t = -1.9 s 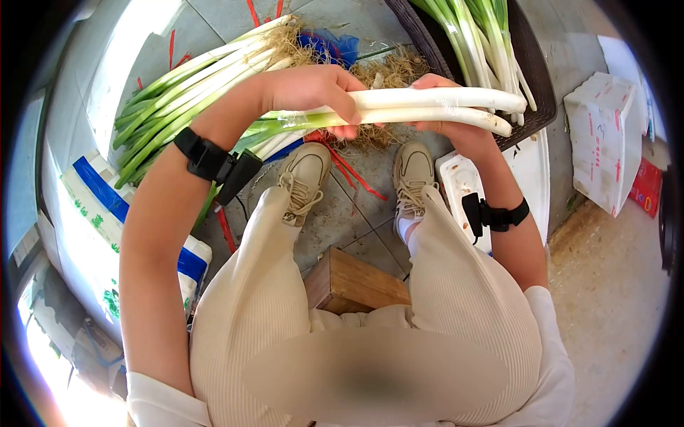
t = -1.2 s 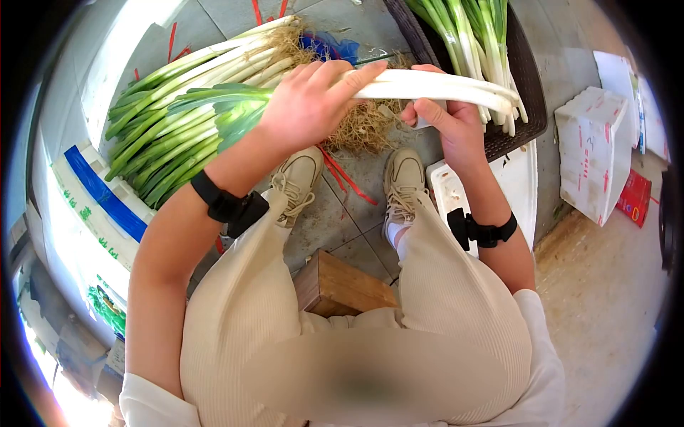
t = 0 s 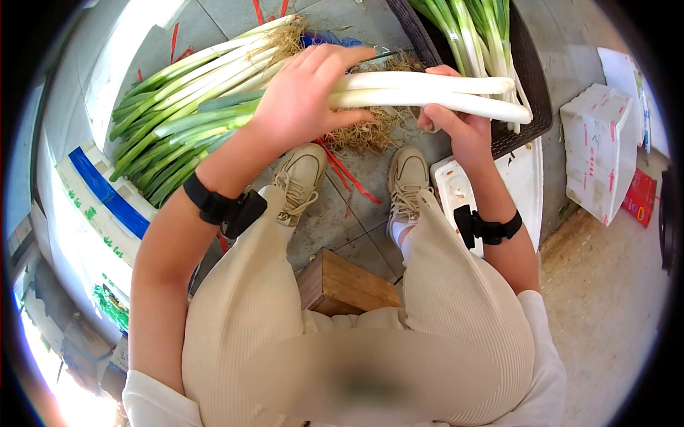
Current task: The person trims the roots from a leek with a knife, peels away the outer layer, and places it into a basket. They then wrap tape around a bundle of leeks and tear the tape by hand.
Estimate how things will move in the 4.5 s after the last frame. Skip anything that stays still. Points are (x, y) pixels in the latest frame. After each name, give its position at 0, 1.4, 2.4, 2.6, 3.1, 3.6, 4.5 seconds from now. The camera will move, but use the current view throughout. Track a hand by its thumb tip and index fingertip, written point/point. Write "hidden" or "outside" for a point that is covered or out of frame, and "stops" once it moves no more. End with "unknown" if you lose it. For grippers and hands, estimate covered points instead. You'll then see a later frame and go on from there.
bundle of trimmed leeks: (342, 92) (340, 90) (335, 74) (340, 80) (350, 101) (354, 81) (367, 102)
roll of clear tape: (425, 117) (420, 114) (418, 110) (419, 106) (433, 102) (428, 111) (442, 103)
left hand: (364, 109)/(373, 58) (362, 101)/(369, 95) (324, 75)/(374, 50) (338, 87)/(380, 57) (355, 115)/(380, 88) (366, 102)/(394, 68) (344, 108)/(395, 75)
right hand: (425, 103)/(424, 67) (430, 90)/(418, 73) (425, 96)/(410, 83) (425, 97)/(423, 66) (426, 110)/(427, 63) (433, 86)/(423, 84) (432, 115)/(440, 67)

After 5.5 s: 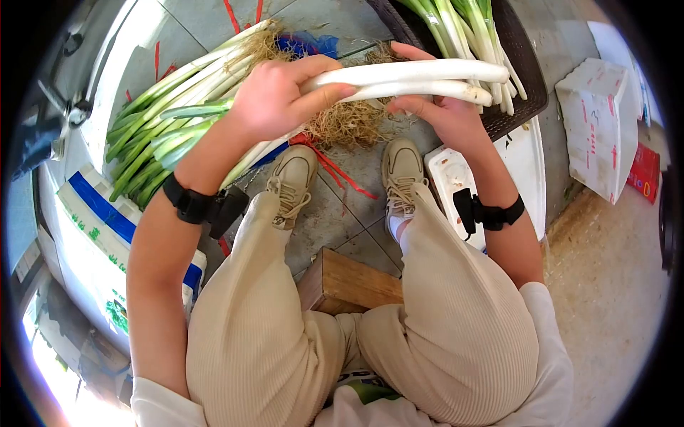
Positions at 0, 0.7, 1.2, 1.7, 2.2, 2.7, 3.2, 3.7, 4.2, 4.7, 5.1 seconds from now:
bundle of trimmed leeks: (326, 84) (330, 73) (343, 71) (348, 52) (327, 50) (267, 15) (268, 94) (294, 79) (480, 3) (482, 21) (478, 25)
roll of clear tape: hidden hidden (415, 87) (414, 84) (398, 93) (417, 104) (457, 106) (485, 109) (506, 112) (504, 111) (500, 130)
left hand: (337, 90)/(334, 73) (409, 102)/(403, 41) (412, 108)/(379, 41) (433, 73)/(388, 39) (413, 78)/(373, 41) (324, 7)/outside (359, 101)/(358, 88) (397, 101)/(409, 80) (349, 120)/(366, 96) (244, 118)/(243, 101) (236, 125)/(232, 111)
right hand: (396, 99)/(392, 50) (396, 70)/(393, 49) (413, 90)/(406, 45) (410, 63)/(398, 41) (406, 85)/(413, 26) (424, 91)/(415, 56) (388, 136)/(396, 87) (405, 106)/(422, 97) (493, 79)/(498, 82) (495, 88)/(501, 88) (501, 102)/(512, 96)

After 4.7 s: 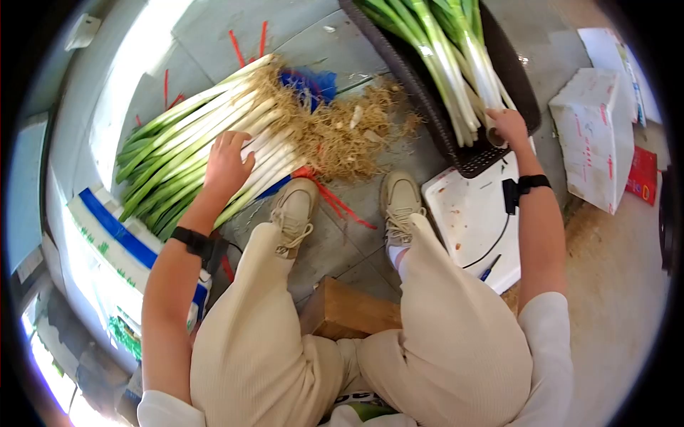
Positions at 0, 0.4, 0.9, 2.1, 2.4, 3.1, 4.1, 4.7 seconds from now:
roll of clear tape: (497, 136) (494, 155) (505, 231) (505, 240) stops
small blue-handled knife: (489, 268) (489, 268) (489, 268) (489, 268) (489, 268) (489, 268) (503, 271) (535, 265)
untrimmed leek with roots: hidden hidden hidden (234, 186) (234, 186) (234, 186) (230, 179) (215, 158)
left hand: (249, 151)/(248, 136) (242, 158)/(238, 144) (252, 185)/(248, 174) (244, 193)/(240, 175) (247, 190)/(241, 180) (255, 178)/(252, 171) (268, 174)/(248, 160) (249, 145)/(249, 144)
right hand: (488, 114)/(494, 113) (494, 127)/(504, 120) (511, 218)/(515, 215) (510, 257)/(511, 250) (498, 256)/(499, 250) (502, 256)/(502, 254) (510, 263)/(510, 262) (527, 263)/(527, 263)

